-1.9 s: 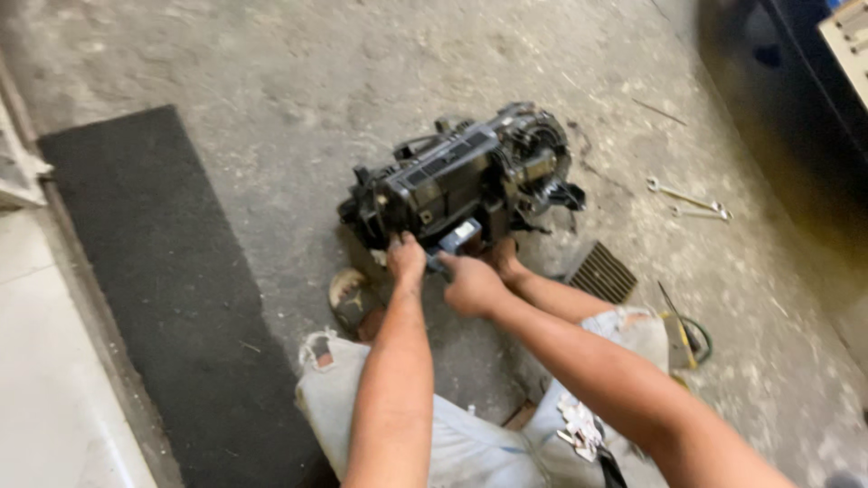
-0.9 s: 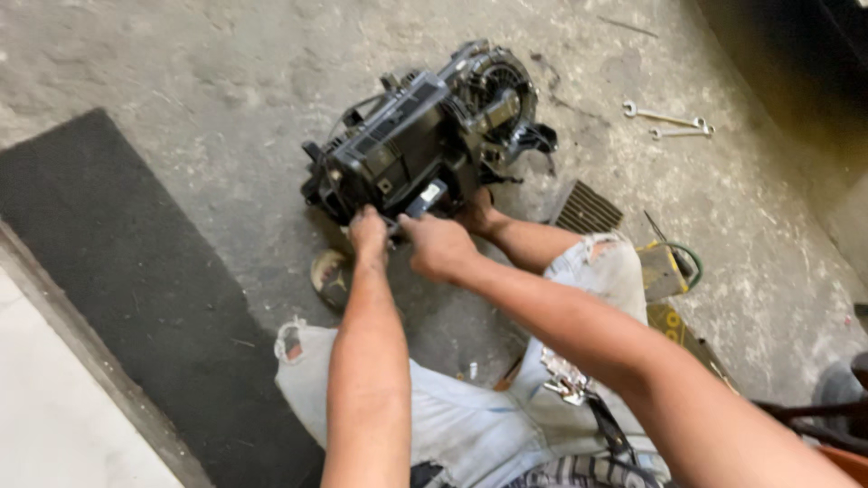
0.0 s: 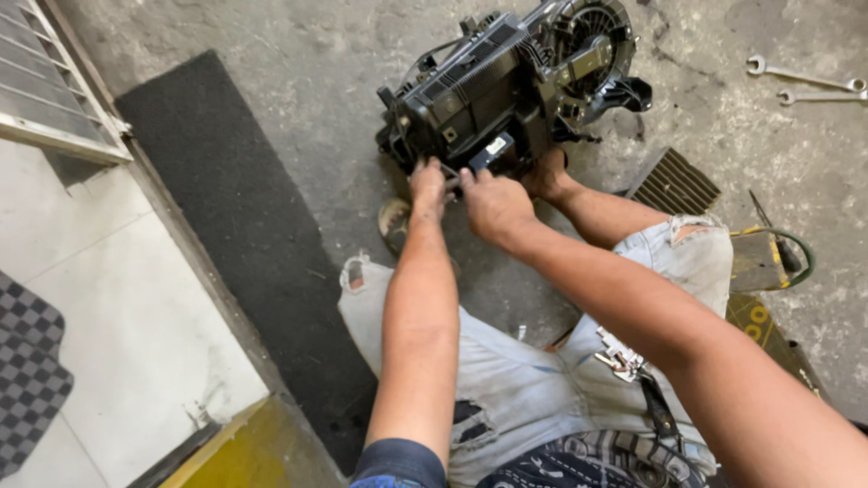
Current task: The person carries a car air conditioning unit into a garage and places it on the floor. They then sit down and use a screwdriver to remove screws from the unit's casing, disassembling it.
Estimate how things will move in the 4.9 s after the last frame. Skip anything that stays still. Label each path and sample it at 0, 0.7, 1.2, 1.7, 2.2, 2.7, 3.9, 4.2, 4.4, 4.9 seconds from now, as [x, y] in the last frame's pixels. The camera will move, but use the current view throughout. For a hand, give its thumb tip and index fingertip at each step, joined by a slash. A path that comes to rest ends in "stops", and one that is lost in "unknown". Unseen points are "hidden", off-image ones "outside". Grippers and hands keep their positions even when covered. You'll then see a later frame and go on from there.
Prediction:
blue-handled screwdriver: [458, 178] [451, 172] [455, 165] [468, 160] [455, 158] [459, 159] [470, 150] [463, 153] [459, 158] [455, 160]
left hand: [434, 150]/[430, 146] [404, 136]/[421, 153] [405, 130]/[427, 150] [410, 128]/[424, 152] [413, 125]/[440, 141] stops
right hand: [474, 209]/[468, 172] [459, 196]/[458, 190] [469, 183]/[465, 167] [486, 190]/[481, 161] [470, 169]/[467, 155] [465, 184]/[471, 180] [476, 168]/[473, 158] [468, 180]/[470, 177] [467, 174]/[467, 165] [460, 176]/[464, 166]

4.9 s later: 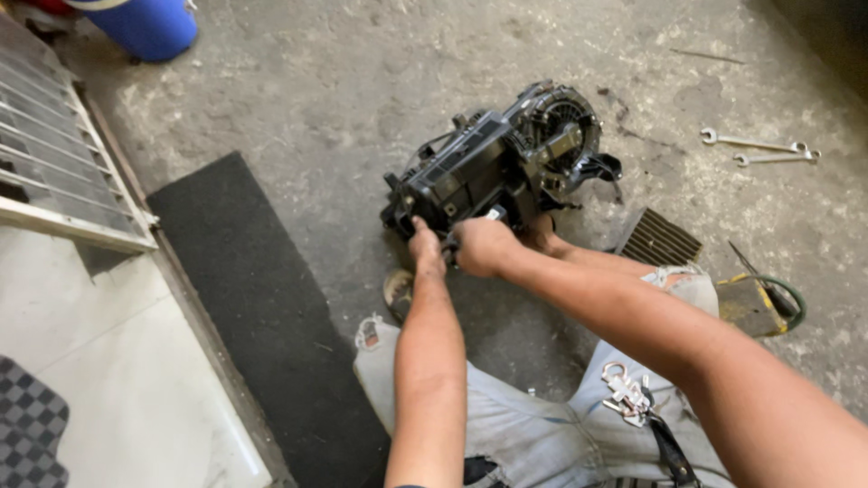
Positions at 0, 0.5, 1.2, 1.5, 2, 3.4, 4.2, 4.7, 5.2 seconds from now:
blue-handled screwdriver: [452, 239] [458, 239] [481, 277] [521, 293] [526, 300] [475, 300] [477, 298] [478, 297] [475, 311]
left hand: [413, 208]/[429, 227] [429, 213]/[433, 219] [434, 237]/[437, 236] [417, 244]/[421, 243] [410, 241]/[418, 238] [413, 293]/[417, 295] [418, 294]/[424, 297] stops
right hand: [457, 253]/[460, 243] [455, 267]/[442, 236] [510, 316]/[498, 307] [536, 312]/[534, 306] [531, 312]/[531, 303] [476, 307]/[478, 297] [476, 305]/[480, 293] [476, 303]/[481, 291] [483, 332]/[479, 310]

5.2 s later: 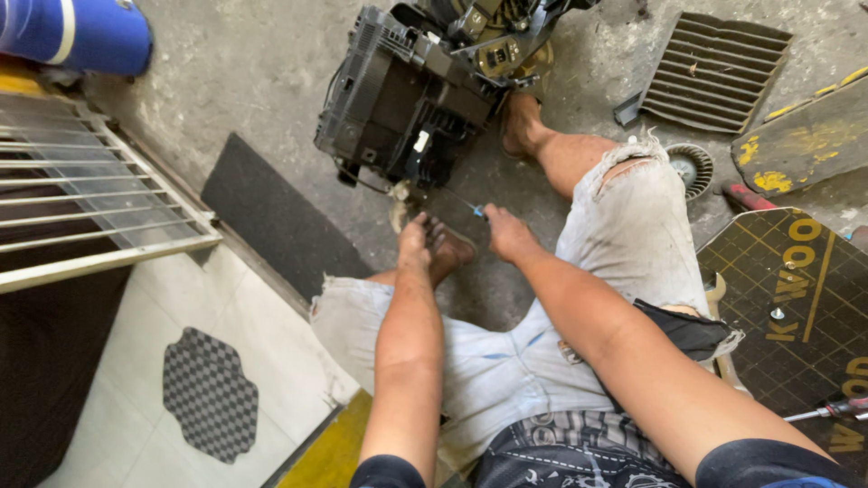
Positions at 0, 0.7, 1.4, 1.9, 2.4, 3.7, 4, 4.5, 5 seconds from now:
left hand: [423, 204]/[431, 203] [428, 204]/[437, 207] [437, 194]/[446, 196] [458, 181]/[463, 184] [462, 160]/[473, 162] [452, 171]/[460, 158] [455, 158]/[459, 150] stops
right hand: [492, 231]/[483, 209] [469, 223]/[467, 213] [473, 212]/[470, 198] [463, 203]/[457, 201] [467, 213]/[472, 194] [433, 115]/[436, 105] [449, 124]/[433, 107] [437, 103]/[427, 92] [453, 114]/[454, 94]

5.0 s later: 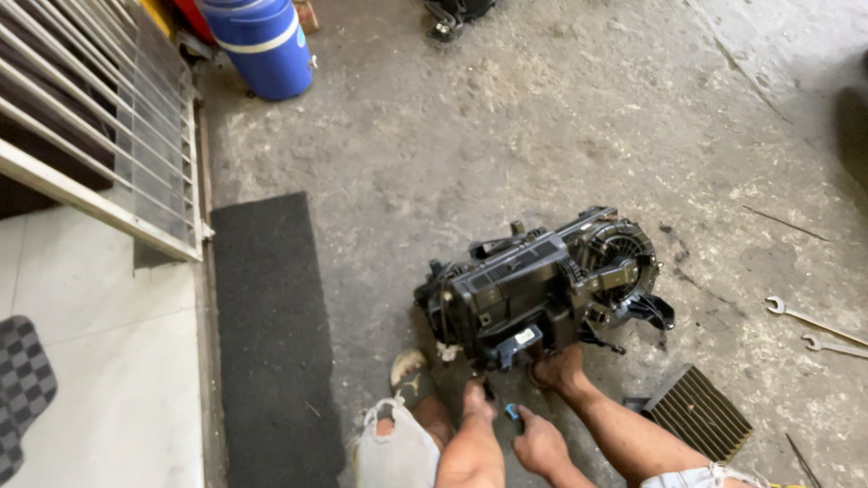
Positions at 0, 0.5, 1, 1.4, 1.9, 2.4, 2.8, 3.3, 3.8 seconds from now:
right hand: [527, 333]/[535, 320] [530, 336]/[536, 314] [522, 368]/[527, 339] [520, 426]/[516, 388] [502, 416]/[507, 404] [515, 425]/[520, 390] [513, 425]/[516, 388] [521, 431]/[511, 435] [528, 411]/[517, 411]

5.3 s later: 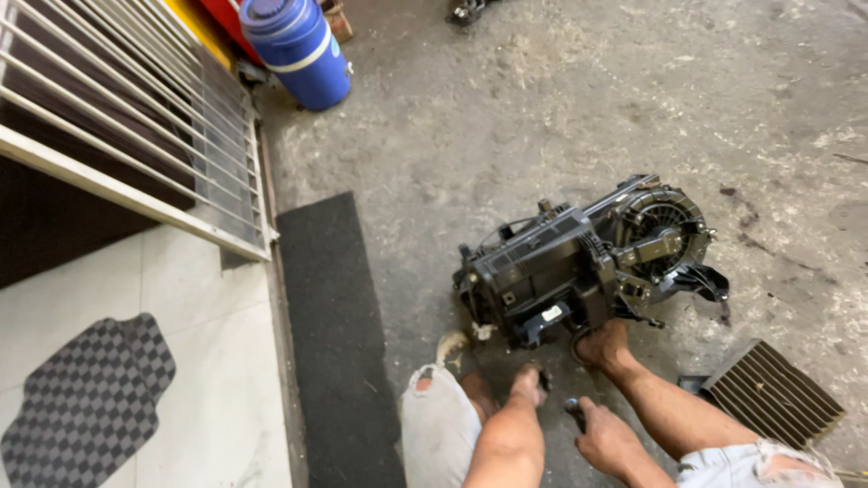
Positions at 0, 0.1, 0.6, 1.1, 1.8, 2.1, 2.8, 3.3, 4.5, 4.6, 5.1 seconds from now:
blue-handled screwdriver: [572, 407] [592, 411] [611, 394] [612, 380] [593, 394] [594, 396] [591, 397] [592, 395] [625, 391] [627, 393] [616, 423]
left hand: [550, 346]/[554, 352] [567, 357]/[571, 366] [566, 347]/[548, 353] [558, 328]/[552, 335] [542, 345]/[527, 336] [542, 347]/[526, 336] [538, 350]/[521, 340] [538, 348]/[523, 336] [513, 384]/[512, 381] [509, 395]/[507, 394] [529, 404]/[526, 402]
right hand: [585, 434]/[579, 406] [607, 438]/[596, 412] [634, 409]/[632, 405] [645, 376]/[632, 385] [598, 400]/[603, 410] [597, 400]/[603, 411] [595, 400]/[603, 414] [597, 398]/[604, 411] [610, 402]/[623, 408] [612, 405]/[625, 414] [614, 446]/[624, 454]

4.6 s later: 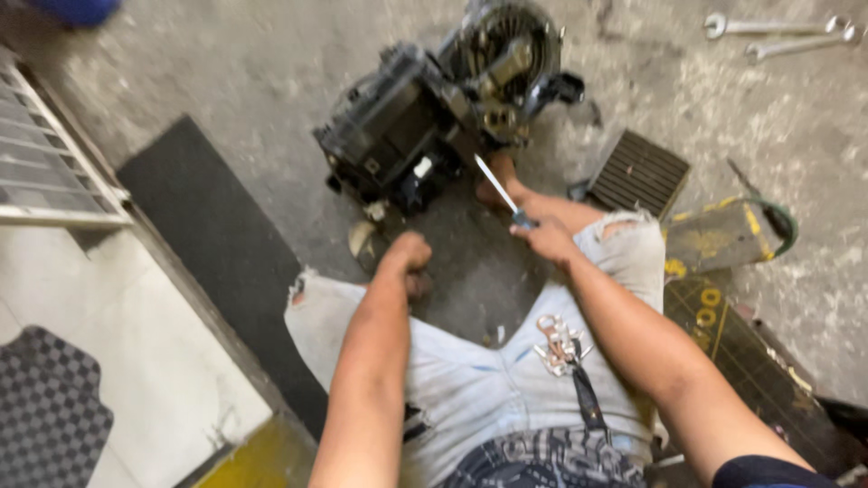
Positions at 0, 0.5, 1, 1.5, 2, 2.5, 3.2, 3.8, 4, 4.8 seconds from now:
black car air conditioning unit: [441, 111] [441, 111] [441, 111] [441, 111] [463, 133] [435, 129] [435, 96] [384, 91] [388, 96] [347, 110]
blue-handled screwdriver: [515, 210] [513, 239] [509, 270] [487, 223] [509, 194] [508, 189] [530, 201] [510, 213] [489, 219] [456, 166]
left hand: [422, 253]/[423, 254] [450, 255]/[448, 256] [463, 253]/[459, 255] [470, 236]/[476, 238] [494, 175]/[490, 172] [438, 179]/[435, 177] [435, 163]/[423, 152] [457, 158]/[447, 142] [465, 166]/[456, 152] [467, 134]/[452, 106]
right hand: [504, 225]/[520, 229] [513, 258]/[525, 262] [511, 287]/[528, 296] [483, 246]/[490, 253] [497, 213]/[490, 218] [498, 205]/[492, 217] [518, 214]/[521, 226] [517, 236]/[523, 227] [504, 243]/[504, 217] [465, 178]/[464, 154]

